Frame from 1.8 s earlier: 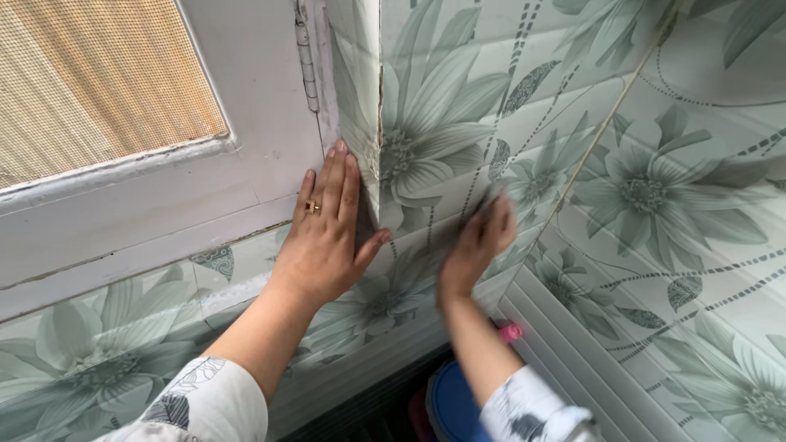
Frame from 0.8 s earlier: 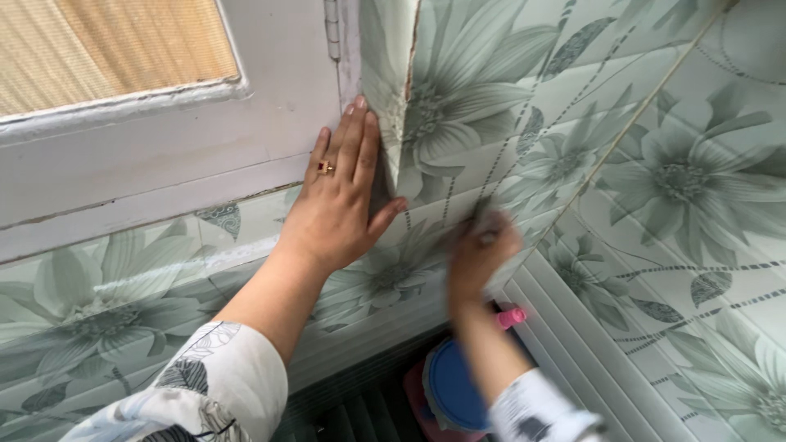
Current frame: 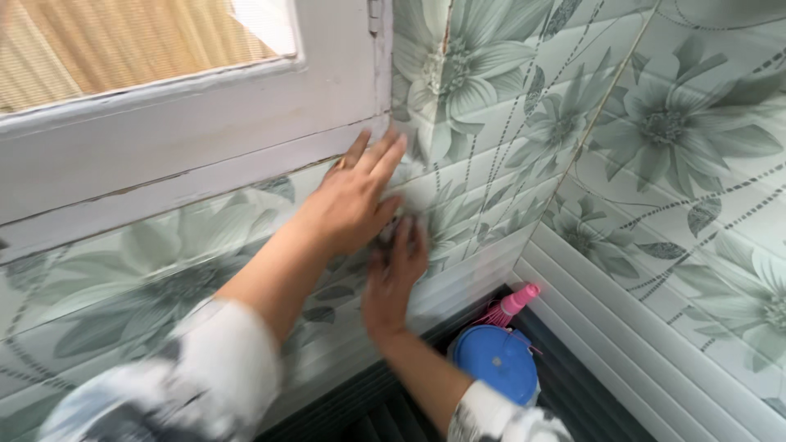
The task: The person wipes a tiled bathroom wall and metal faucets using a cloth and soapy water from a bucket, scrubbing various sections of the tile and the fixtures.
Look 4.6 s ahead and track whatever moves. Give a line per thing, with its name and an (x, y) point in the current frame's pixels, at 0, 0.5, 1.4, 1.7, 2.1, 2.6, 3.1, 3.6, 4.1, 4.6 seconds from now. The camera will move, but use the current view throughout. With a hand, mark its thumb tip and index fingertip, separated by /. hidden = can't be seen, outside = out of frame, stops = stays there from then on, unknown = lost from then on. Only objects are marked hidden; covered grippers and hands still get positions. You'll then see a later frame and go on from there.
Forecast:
small pale pink cloth: (395, 231) (344, 295) (345, 328) (260, 315) (407, 259) (257, 345) (366, 302) (238, 312) (261, 220) (80, 274)
left hand: (398, 200)/(393, 131) (237, 289)/(268, 210) (250, 266)/(268, 211) (251, 268)/(268, 213) (255, 267)/(269, 214) (252, 263)/(267, 213) (257, 264)/(270, 215) (249, 261)/(266, 211) (82, 314)/(121, 279) outside
right hand: (381, 255)/(409, 225) (378, 281)/(393, 275) (369, 308)/(366, 309) (246, 318)/(289, 287) (409, 249)/(436, 244) (241, 352)/(289, 329) (385, 284)/(409, 277) (224, 323)/(267, 289) (260, 237)/(250, 205) (97, 288)/(80, 253)

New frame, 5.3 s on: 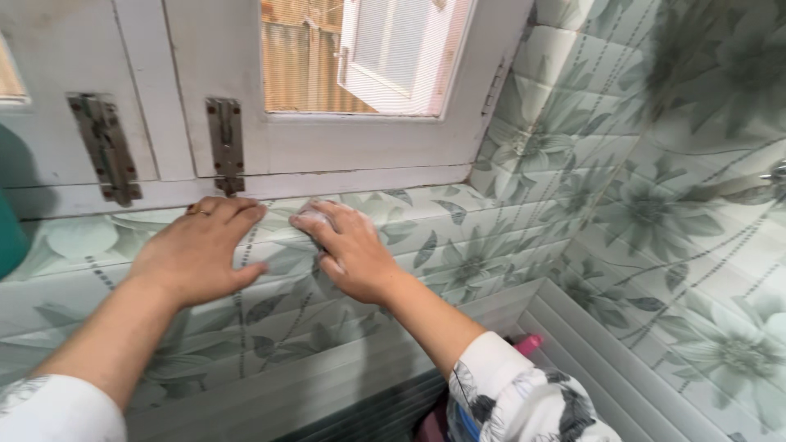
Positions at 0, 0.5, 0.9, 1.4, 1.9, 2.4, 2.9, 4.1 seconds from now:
small pale pink cloth: (313, 221) (433, 250) (271, 297) (415, 270) (304, 324) (372, 259) (366, 352) (263, 422)
left hand: (266, 266)/(260, 204) (268, 270)/(264, 202) (266, 270)/(261, 204) (272, 276)/(270, 208) (209, 302)/(220, 226) (157, 340)/(149, 239) (166, 341)/(161, 242) (172, 303)/(155, 251)
right hand: (325, 252)/(306, 219) (419, 263)/(451, 235) (290, 310)/(280, 294) (418, 260)/(430, 252) (308, 340)/(308, 318) (365, 277)/(373, 257) (370, 348)/(373, 344) (281, 402)/(298, 411)

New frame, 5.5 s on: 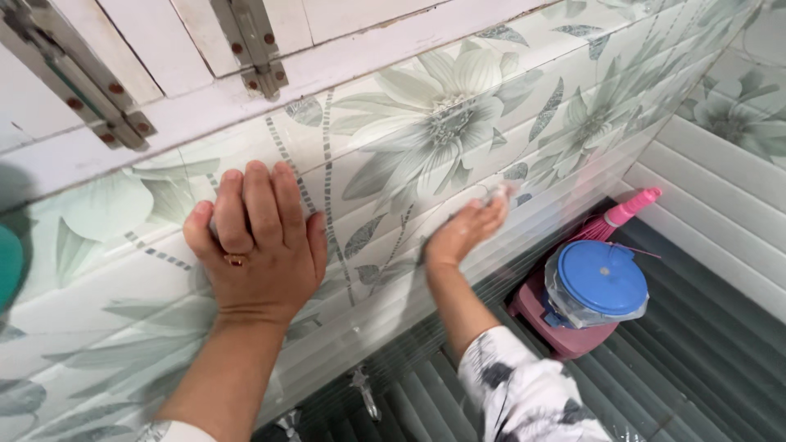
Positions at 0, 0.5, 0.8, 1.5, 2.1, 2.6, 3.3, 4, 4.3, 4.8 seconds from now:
small pale pink cloth: (494, 196) (430, 333) (428, 411) outside outside outside outside outside outside outside
left hand: (312, 216)/(277, 164) (308, 214)/(261, 160) (308, 326)/(270, 278) outside outside outside outside outside outside outside
right hand: (471, 205)/(496, 198) (437, 318)/(436, 315) (430, 391)/(421, 388) outside outside outside outside outside outside outside

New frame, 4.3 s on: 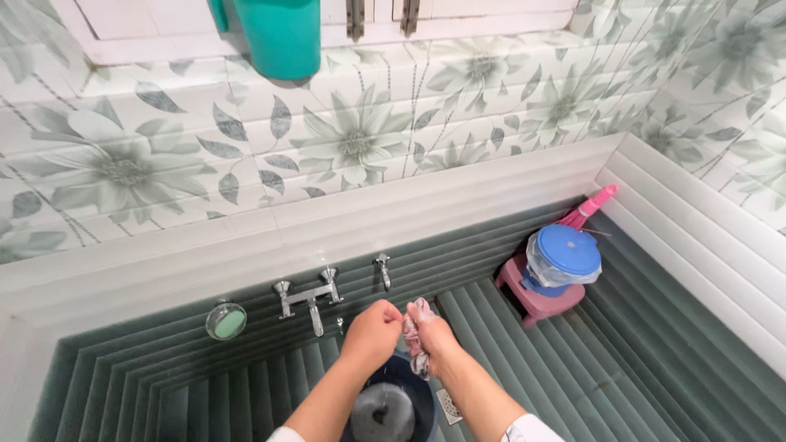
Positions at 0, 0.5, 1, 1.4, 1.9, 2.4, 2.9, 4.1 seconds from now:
small pale pink cloth: (418, 331) (394, 323) (377, 333) (290, 328) (228, 329) (233, 185) (114, 178) (129, 240)
left hand: (398, 321)/(398, 320) (396, 321)/(393, 325) (365, 319)/(354, 318) (287, 342)/(271, 334) (177, 359)/(173, 335) outside outside (21, 334)/(21, 320)
right hand: (411, 299)/(405, 316) (394, 295)/(382, 300) (377, 288)/(363, 301) (318, 308)/(310, 295) (253, 294)/(232, 302) (233, 176)/(224, 183) (90, 233)/(85, 188) (165, 254)/(125, 244)

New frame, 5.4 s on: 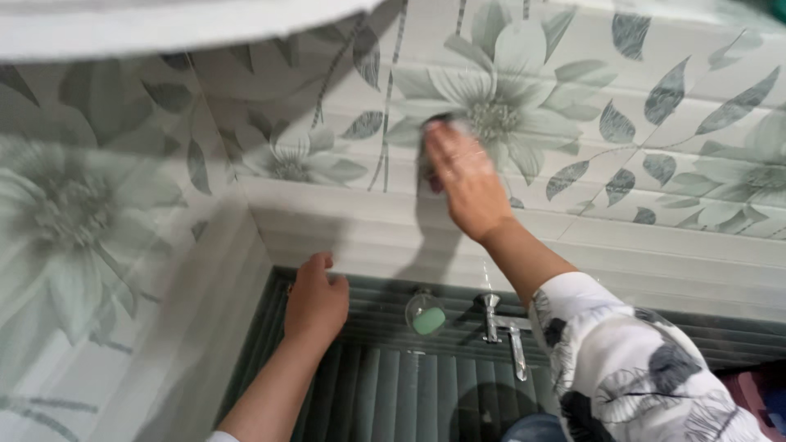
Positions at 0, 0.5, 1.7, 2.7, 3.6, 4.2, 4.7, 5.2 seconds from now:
small pale pink cloth: (442, 138) (486, 202) (365, 222) (335, 268) (315, 190) (270, 294) (332, 217) (348, 273)
left hand: (339, 275)/(327, 254) (316, 405)/(296, 387) (314, 339)/(306, 314) (233, 270)/(230, 233) (223, 283)/(217, 250) (241, 288)/(243, 253) (251, 296)/(247, 265) (308, 323)/(298, 294)
right hand: (455, 170)/(442, 127) (495, 227)/(474, 209) (379, 239)/(379, 216) (349, 280)/(340, 261) (297, 219)/(301, 193) (291, 316)/(269, 293) (320, 243)/(321, 221) (360, 288)/(346, 273)

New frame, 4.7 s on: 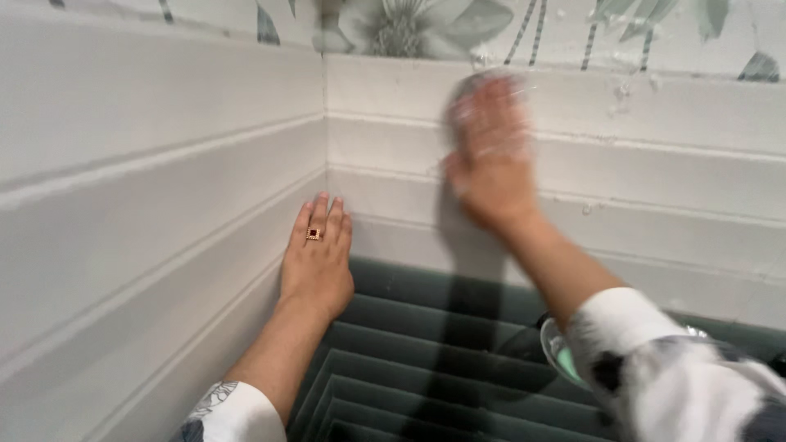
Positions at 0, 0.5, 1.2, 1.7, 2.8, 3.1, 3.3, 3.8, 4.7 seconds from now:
small pale pink cloth: (484, 98) (466, 267) (507, 307) (419, 297) (448, 305) (454, 372) (551, 358) (532, 406) (483, 401)
left hand: (341, 259)/(344, 212) (408, 337)/(397, 290) (431, 391)/(421, 337) (436, 391)/(427, 342) (445, 409)/(433, 356) (452, 399)/(439, 355) (439, 420)/(428, 365) (450, 423)/(436, 368) (450, 422)/(436, 373)
right hand: (453, 163)/(470, 102) (484, 293)/(464, 265) (512, 339)/(497, 303) (428, 336)/(413, 302) (463, 340)/(442, 311) (469, 398)/(443, 372) (555, 372)/(562, 346) (543, 383)/(533, 387) (519, 385)/(499, 397)

